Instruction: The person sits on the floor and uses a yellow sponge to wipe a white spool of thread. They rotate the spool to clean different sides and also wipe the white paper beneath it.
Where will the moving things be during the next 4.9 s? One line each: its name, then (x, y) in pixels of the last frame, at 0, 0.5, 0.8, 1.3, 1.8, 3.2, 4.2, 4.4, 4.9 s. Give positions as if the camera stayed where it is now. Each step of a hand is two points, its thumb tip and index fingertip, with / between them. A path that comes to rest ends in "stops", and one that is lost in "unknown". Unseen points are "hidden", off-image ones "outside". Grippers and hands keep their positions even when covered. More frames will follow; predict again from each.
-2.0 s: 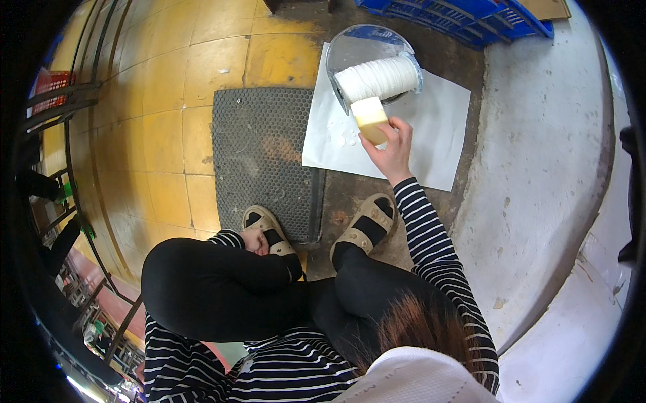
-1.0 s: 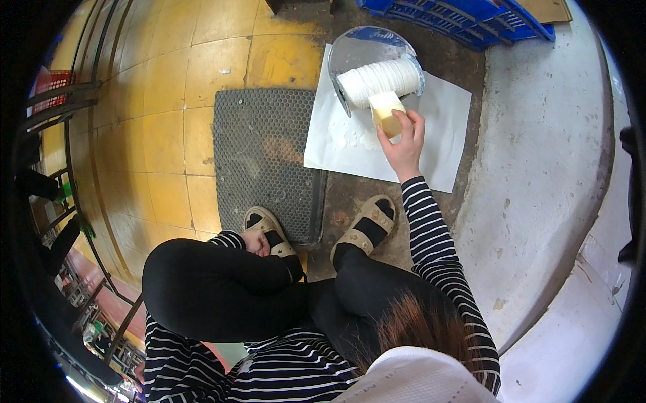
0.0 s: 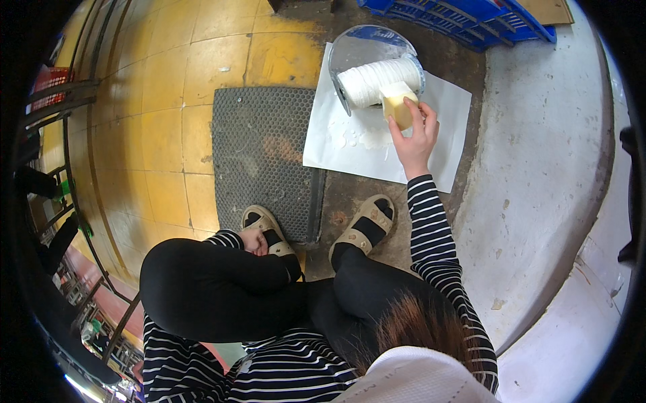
yellow sponge: (400, 105) (400, 105) (400, 104) (399, 104) (399, 102) (397, 102) (400, 106) (402, 106) (418, 92)
right hand: (393, 120)/(405, 100) (394, 117)/(400, 96) (395, 117)/(399, 96) (395, 114)/(398, 94) (395, 112)/(398, 93) (392, 108)/(397, 95) (395, 112)/(400, 92) (398, 115)/(407, 92) (412, 98)/(429, 77)

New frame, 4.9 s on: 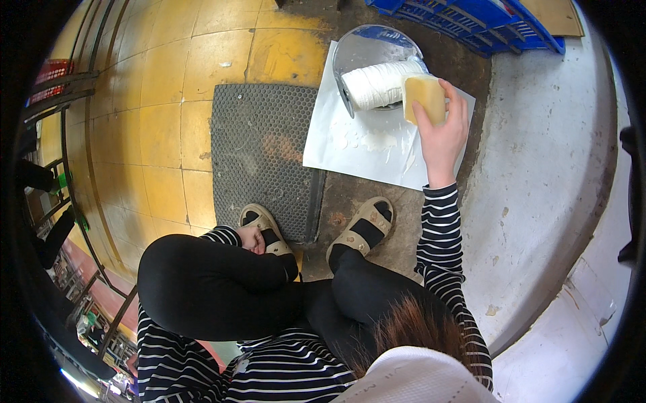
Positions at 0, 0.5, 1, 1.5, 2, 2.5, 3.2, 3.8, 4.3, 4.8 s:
yellow sponge: (424, 99) (405, 92) (400, 91) (400, 92) (399, 92) (421, 93) (414, 92) (410, 91) (422, 99) (383, 90)
right hand: (418, 104)/(436, 84) (398, 97)/(409, 80) (396, 97)/(403, 84) (397, 101)/(400, 91) (396, 100)/(401, 93) (417, 93)/(431, 78) (413, 97)/(419, 90) (408, 93)/(416, 90) (420, 99)/(436, 83) (380, 95)/(386, 81)

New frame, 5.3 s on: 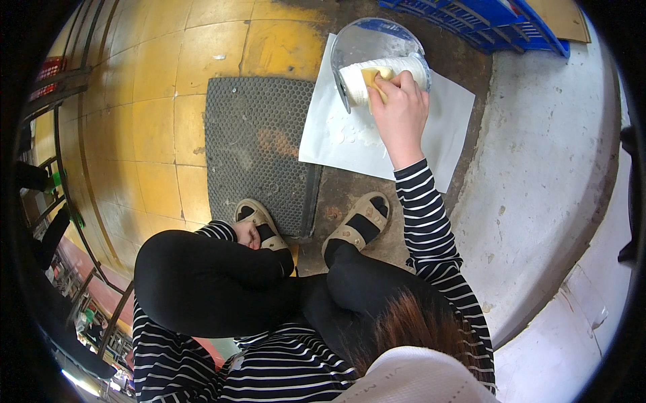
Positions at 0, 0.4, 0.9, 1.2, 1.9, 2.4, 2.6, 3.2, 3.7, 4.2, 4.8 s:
yellow sponge: (376, 83) (382, 83) (416, 100) (399, 113) (400, 114) (418, 74) (420, 62) (395, 50) (413, 65) (373, 75) (384, 99)
right hand: (374, 92)/(377, 82) (380, 89)/(388, 71) (410, 105)/(431, 90) (394, 118)/(414, 103) (396, 120)/(416, 107) (419, 74)/(432, 60) (416, 64)/(427, 51) (395, 44)/(406, 31) (410, 64)/(422, 50) (371, 78)/(384, 59) (373, 110)/(395, 91)

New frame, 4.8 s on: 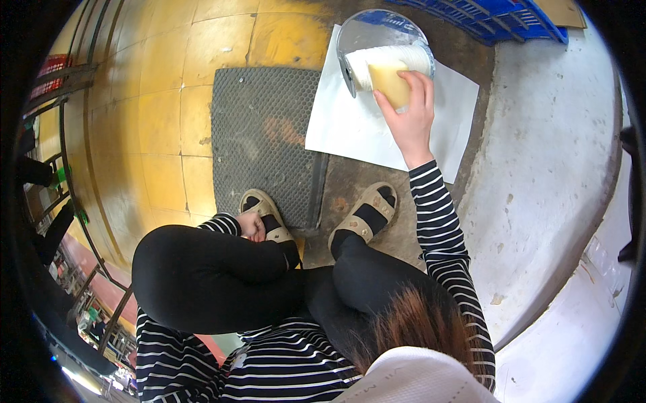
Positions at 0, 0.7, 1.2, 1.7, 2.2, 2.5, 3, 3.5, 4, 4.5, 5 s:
yellow sponge: (389, 83) (421, 87) (403, 79) (425, 68) (417, 95) (416, 97) (382, 102) (428, 87) hidden hidden hidden
right hand: (378, 93)/(399, 74) (411, 97)/(438, 87) (402, 88)/(416, 72) (422, 68)/(436, 59) (407, 100)/(431, 98) (401, 102)/(425, 103) (365, 114)/(391, 105) (419, 81)/(435, 68) (381, 52)/(377, 49) (419, 33)/(426, 27) (429, 35)/(434, 27)

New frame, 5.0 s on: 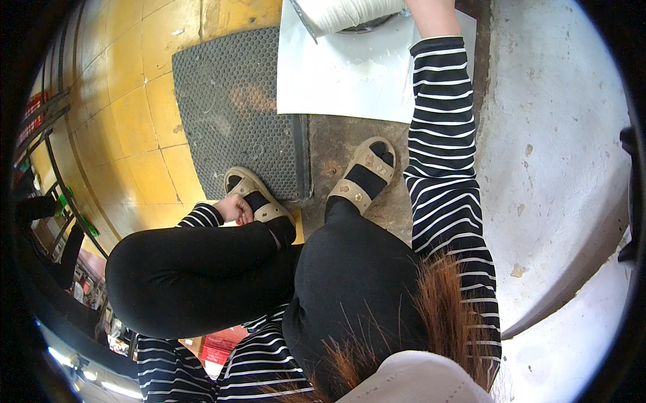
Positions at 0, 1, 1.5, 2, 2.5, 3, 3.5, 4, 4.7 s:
yellow sponge: hidden hidden (485, 11) (462, 34) (438, 48) (438, 48) (438, 47) (427, 62) (360, 75)
right hand: outside outside outside (464, 35)/(477, 28) (466, 45)/(476, 34) (479, 46)/(479, 42) (439, 46)/(455, 29) (419, 67)/(441, 58) (371, 85)/(360, 65)

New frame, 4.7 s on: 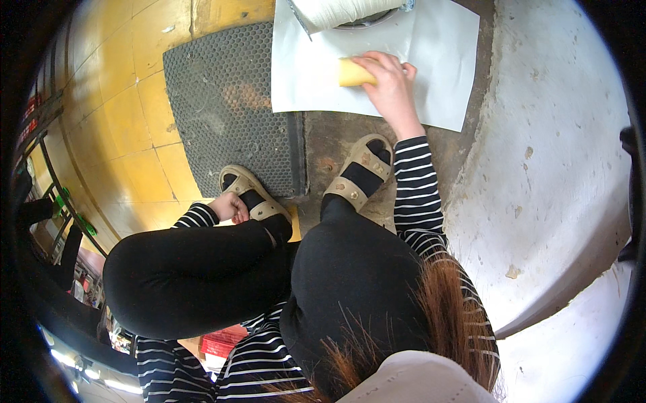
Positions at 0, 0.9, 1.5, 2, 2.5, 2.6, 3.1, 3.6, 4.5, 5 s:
yellow sponge: (356, 72) (316, 82) (413, 72) (421, 92) (403, 99) (416, 95) (382, 94) (428, 61) (380, 94) (392, 59)
right hand: (368, 82)/(357, 61) (329, 87)/(314, 75) (414, 83)/(422, 64) (418, 95)/(437, 91) (405, 99)/(421, 97) (421, 95)/(434, 97) (388, 91)/(401, 95) (450, 63)/(435, 62) (380, 91)/(396, 81) (391, 69)/(399, 48)

